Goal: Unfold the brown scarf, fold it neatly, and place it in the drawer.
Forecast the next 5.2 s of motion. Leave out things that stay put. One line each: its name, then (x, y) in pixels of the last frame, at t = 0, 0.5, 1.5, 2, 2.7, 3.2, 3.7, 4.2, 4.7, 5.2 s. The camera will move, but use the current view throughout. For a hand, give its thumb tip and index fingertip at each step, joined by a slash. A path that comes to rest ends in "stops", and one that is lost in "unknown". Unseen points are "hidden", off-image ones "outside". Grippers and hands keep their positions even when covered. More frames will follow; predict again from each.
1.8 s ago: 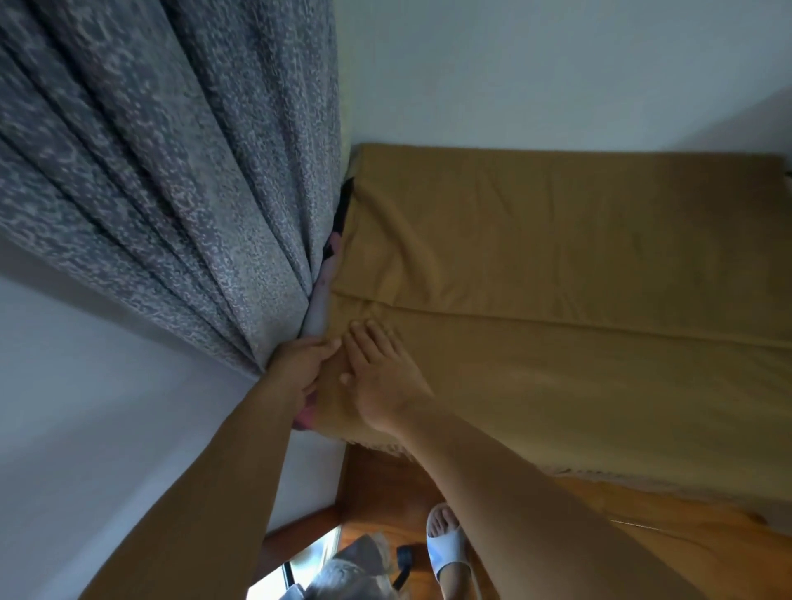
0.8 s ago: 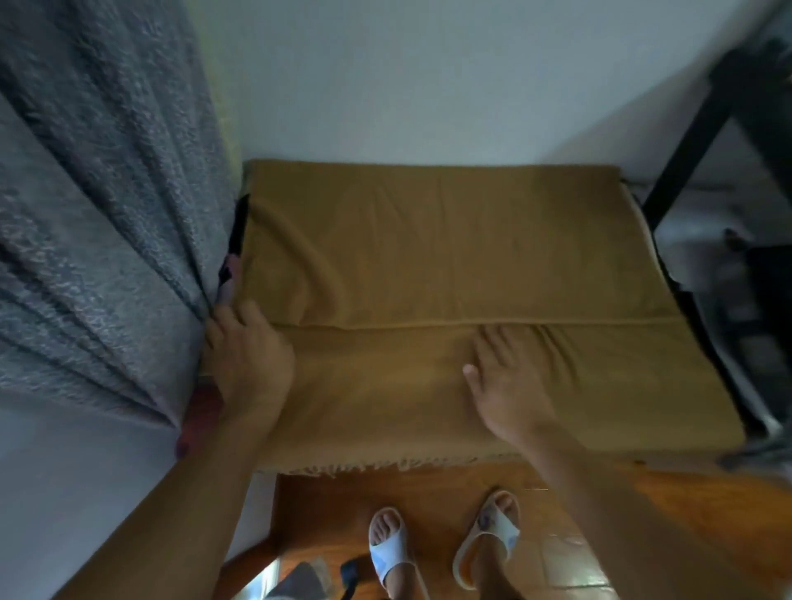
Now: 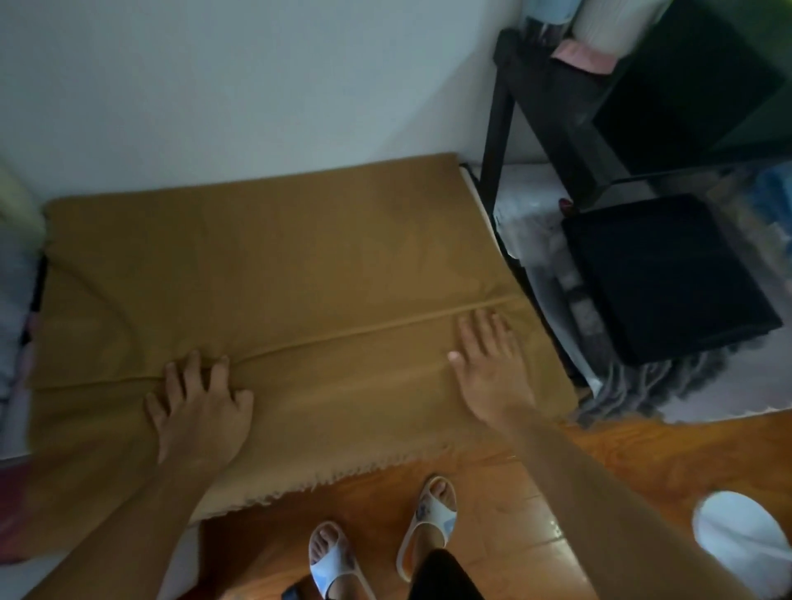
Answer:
brown fringed scarf: (285, 340) (309, 325) (285, 349) (281, 341) (302, 305) (281, 340) (281, 346) (304, 340) (287, 353) (283, 326)
left hand: (235, 393)/(220, 366) (93, 534)/(30, 578) (32, 562)/(53, 546) (119, 440)/(126, 435) (82, 312)/(73, 289) (24, 474)/(22, 448) (33, 521)/(27, 490) (51, 536)/(42, 522) (99, 518)/(64, 493) (199, 327)/(171, 298)
right hand: (456, 350)/(469, 316) (497, 435)/(492, 448) (475, 439)/(467, 436) (471, 373)/(467, 361) (478, 260)/(484, 269) (534, 355)/(527, 346) (542, 374)/(538, 380) (549, 392)/(556, 392) (529, 409)/(552, 376) (281, 290)/(282, 253)

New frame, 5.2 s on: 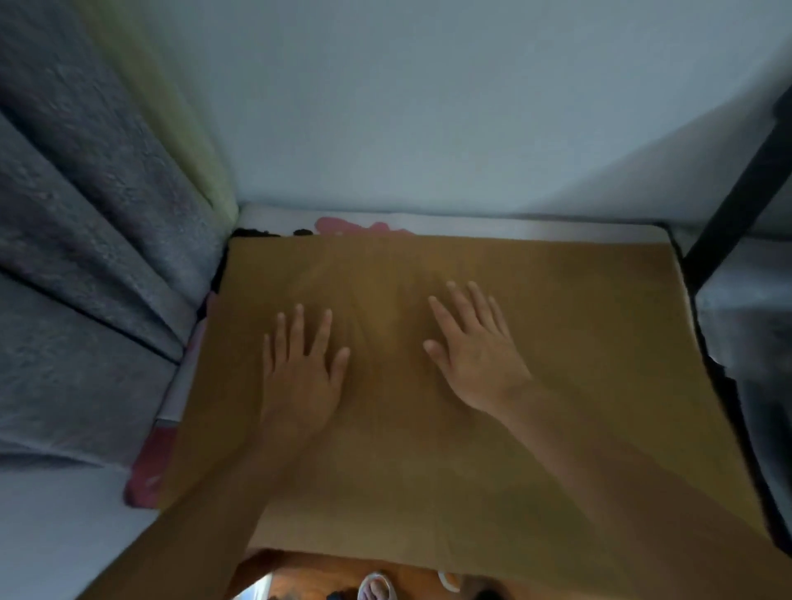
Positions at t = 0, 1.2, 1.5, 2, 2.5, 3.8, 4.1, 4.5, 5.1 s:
brown fringed scarf: (452, 390) (452, 390) (452, 390) (452, 390) (452, 390) (452, 390) (452, 390) (436, 336) (424, 433)
left hand: (341, 348)/(323, 312) (376, 283)/(361, 252) (464, 299)/(453, 264) (464, 300)/(451, 266) (432, 438)/(427, 385) (305, 300)/(299, 267) (305, 246)/(318, 212) (303, 250)/(310, 240) (305, 454)/(334, 422)
right hand: (429, 337)/(436, 294) (573, 245)/(591, 230) (574, 265)/(596, 246) (611, 442)/(627, 404) (615, 482)/(630, 448) (535, 344)/(531, 319) (551, 253)/(544, 221) (553, 257)/(565, 243) (591, 450)/(577, 404)

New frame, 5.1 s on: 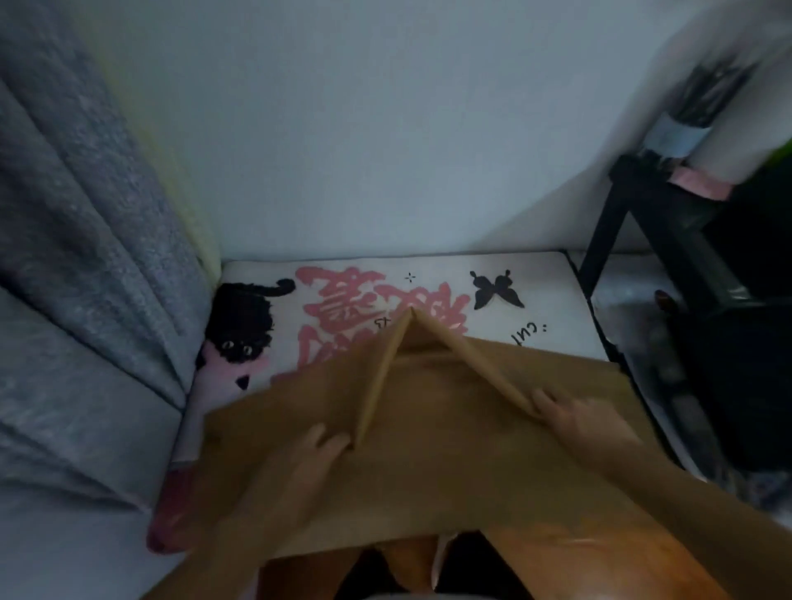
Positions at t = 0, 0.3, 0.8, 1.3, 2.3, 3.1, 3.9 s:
brown fringed scarf: (421, 433) (428, 448) (432, 458) (425, 472) (377, 470) (362, 469) (367, 457)
left hand: (326, 469)/(344, 440) (293, 575)/(296, 500) (298, 545)/(297, 492) (307, 539)/(314, 505) (349, 442)/(361, 429) (332, 432)/(351, 435) (348, 449)/(340, 441)
right hand: (543, 424)/(528, 393) (571, 467)/(559, 426) (586, 458)/(568, 426) (534, 467)/(524, 477) (366, 445)/(361, 429) (354, 435)/(348, 436) (355, 475)/(322, 442)

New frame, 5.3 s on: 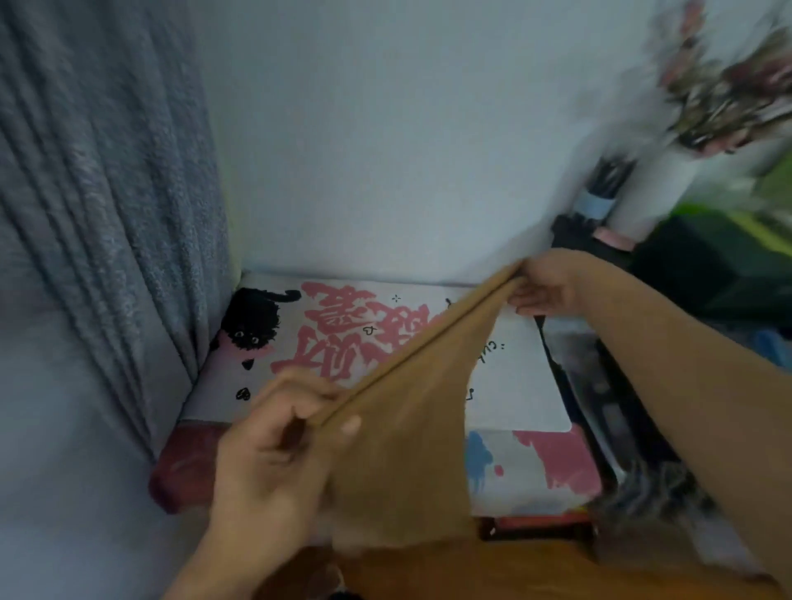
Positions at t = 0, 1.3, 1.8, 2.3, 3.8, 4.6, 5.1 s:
brown fringed scarf: (408, 427) outside (503, 462) (406, 330) (413, 399) stops
right hand: (516, 276)/(506, 283) outside (743, 129)/(709, 128) (487, 226)/(486, 228) (507, 455)/(511, 459) (437, 345)/(444, 324) (434, 331)/(440, 314)

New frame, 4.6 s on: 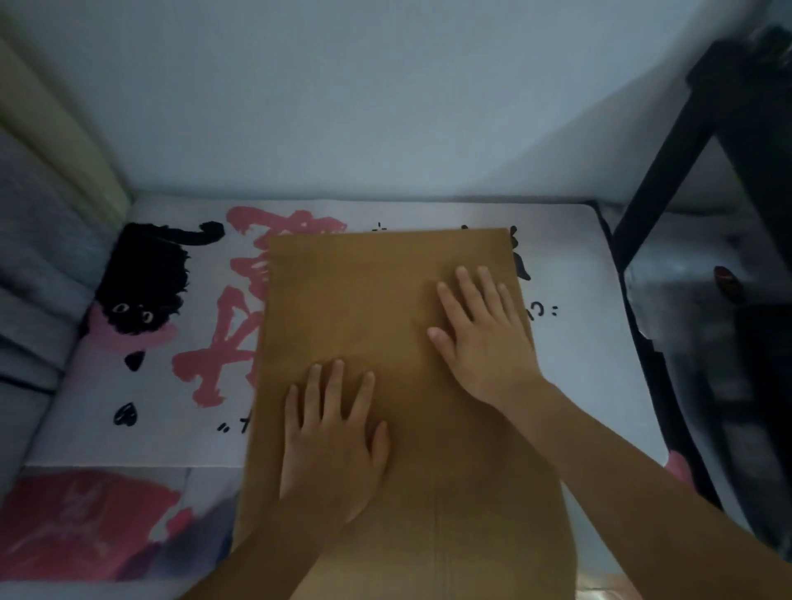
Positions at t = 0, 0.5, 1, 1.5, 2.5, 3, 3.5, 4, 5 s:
brown fringed scarf: (402, 414) (402, 414) (399, 356) (402, 308) (389, 399) (392, 396) (392, 396) (390, 393) (400, 324)
left hand: (378, 423)/(359, 382) (332, 260)/(315, 227) (319, 254)/(312, 243) (300, 98)/(281, 96) (233, 425)/(256, 412) (386, 356)/(384, 311) (403, 349)/(388, 298) (374, 444)/(366, 393) (281, 137)/(300, 146)
right hand: (439, 322)/(453, 280) (436, 292)/(449, 258) (470, 253)/(474, 240) (528, 110)/(539, 103) (550, 444)/(533, 429) (505, 357)/(502, 323) (417, 318)/(431, 278) (510, 383)/(541, 370) (544, 166)/(529, 152)

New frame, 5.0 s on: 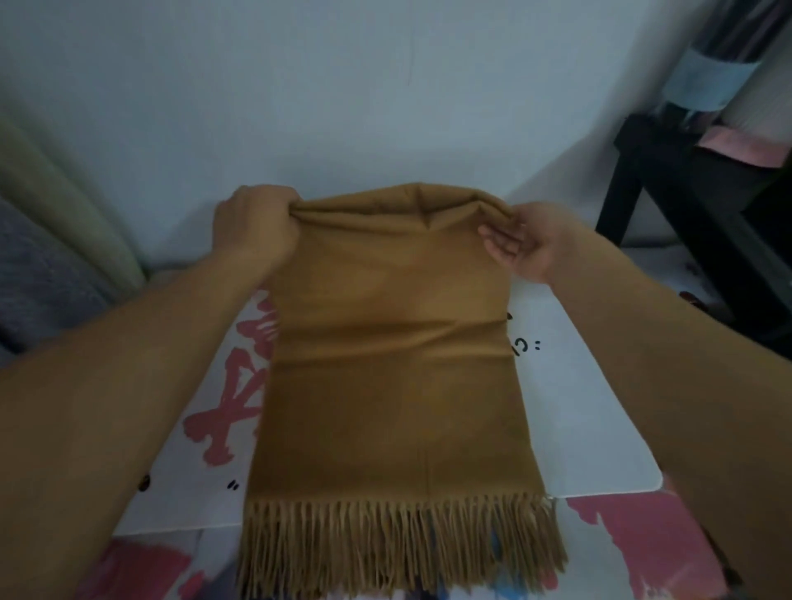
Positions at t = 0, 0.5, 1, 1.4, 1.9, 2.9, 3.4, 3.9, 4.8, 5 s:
brown fringed scarf: (396, 371) (401, 395) (398, 410) (397, 407) (399, 416) (393, 431) (387, 448) (397, 440) stops
left hand: (283, 220)/(298, 224) (387, 352)/(370, 335) (281, 300)/(291, 321) (309, 287)/(297, 297) (304, 334)/(307, 325) (279, 416)/(282, 410) (280, 390)/(291, 399) (300, 339)/(283, 309) (426, 390)/(408, 343) (410, 381)/(404, 351)
right hand: (507, 223)/(492, 214) (492, 242)/(483, 237) (501, 285)/(495, 282) (478, 302)/(480, 309) (488, 333)/(491, 322) (500, 404)/(502, 406) (494, 413)/(500, 420) (494, 333)/(493, 319) (495, 331)/(493, 318) (481, 327)/(488, 309)

